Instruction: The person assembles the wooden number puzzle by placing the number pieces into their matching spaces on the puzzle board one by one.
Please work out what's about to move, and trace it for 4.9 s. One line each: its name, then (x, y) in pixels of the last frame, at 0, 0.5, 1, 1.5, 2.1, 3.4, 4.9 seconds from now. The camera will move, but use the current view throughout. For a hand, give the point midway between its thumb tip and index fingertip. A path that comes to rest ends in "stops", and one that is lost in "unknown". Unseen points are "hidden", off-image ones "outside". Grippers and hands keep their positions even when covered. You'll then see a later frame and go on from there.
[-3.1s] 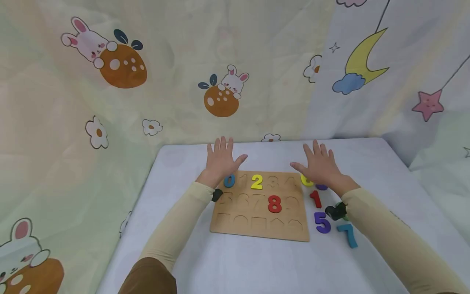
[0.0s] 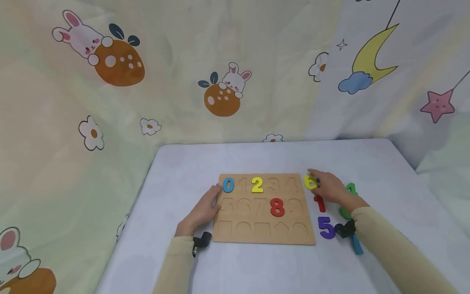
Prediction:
yellow number 6 piece: (311, 181) (301, 178) (284, 182) (277, 184) (256, 195) (243, 204) (244, 206)
right hand: (313, 182) (305, 177) (286, 180) (278, 184) (257, 195) (245, 204) (289, 194)

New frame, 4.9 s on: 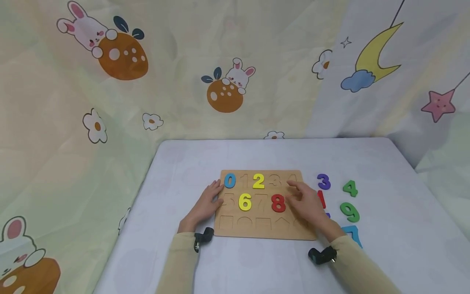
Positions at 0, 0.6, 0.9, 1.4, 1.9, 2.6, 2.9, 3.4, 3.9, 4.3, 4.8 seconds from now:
red number 1 piece: (322, 198) (322, 198) (320, 198) (320, 198) (313, 193) (287, 187) (276, 187) (266, 185) (259, 181) (254, 180) (249, 180)
right hand: (290, 190) (328, 193) (324, 196) (322, 199) (316, 192) (290, 185) (278, 186) (267, 184) (259, 181) (254, 179) (249, 179)

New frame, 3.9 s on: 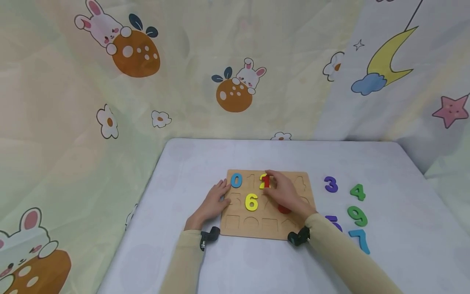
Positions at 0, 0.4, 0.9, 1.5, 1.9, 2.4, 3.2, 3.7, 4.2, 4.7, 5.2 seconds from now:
red number 1 piece: (267, 181) (261, 180) (257, 180) (252, 181) stops
right hand: (266, 181) (261, 179) (256, 179) (252, 180) (251, 179) (250, 180) (268, 179) (293, 179) (321, 181) (334, 184) (335, 182)

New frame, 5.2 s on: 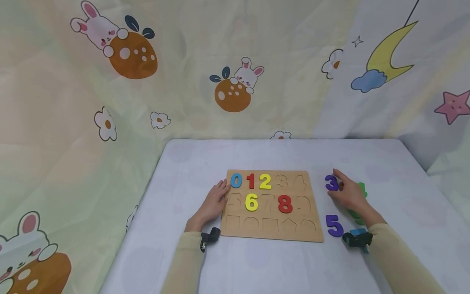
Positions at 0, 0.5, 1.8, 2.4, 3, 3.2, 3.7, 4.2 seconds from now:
purple number 3 piece: (332, 183) (332, 183) (318, 180) (302, 179) (296, 179) (294, 180) (288, 181) (283, 181)
right hand: (335, 181) (335, 182) (322, 179) (306, 178) (300, 178) (297, 178) (290, 179) (285, 180)

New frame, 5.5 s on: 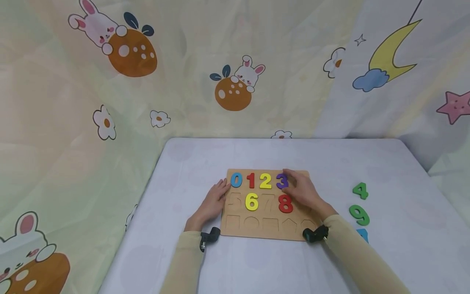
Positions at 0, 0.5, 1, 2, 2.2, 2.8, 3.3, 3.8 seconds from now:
green number 4 piece: (361, 190) (361, 190) (361, 190) (361, 190) (361, 189) (360, 190) (356, 188) (345, 185)
right hand: (285, 179) (298, 176) (316, 178) (364, 185) (362, 186) (368, 191) (364, 186) (352, 183)

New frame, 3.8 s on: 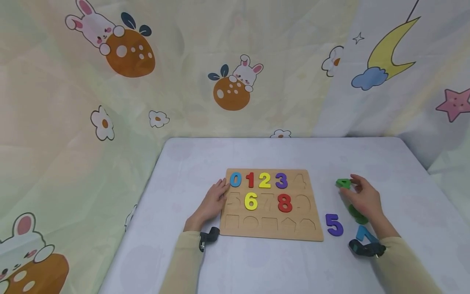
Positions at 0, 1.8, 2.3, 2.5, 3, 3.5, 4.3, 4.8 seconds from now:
green number 4 piece: (344, 184) (304, 182) (300, 181) stops
right hand: (351, 182) (309, 181) (307, 180) (305, 180) (306, 180) (315, 181) (335, 190) (353, 198)

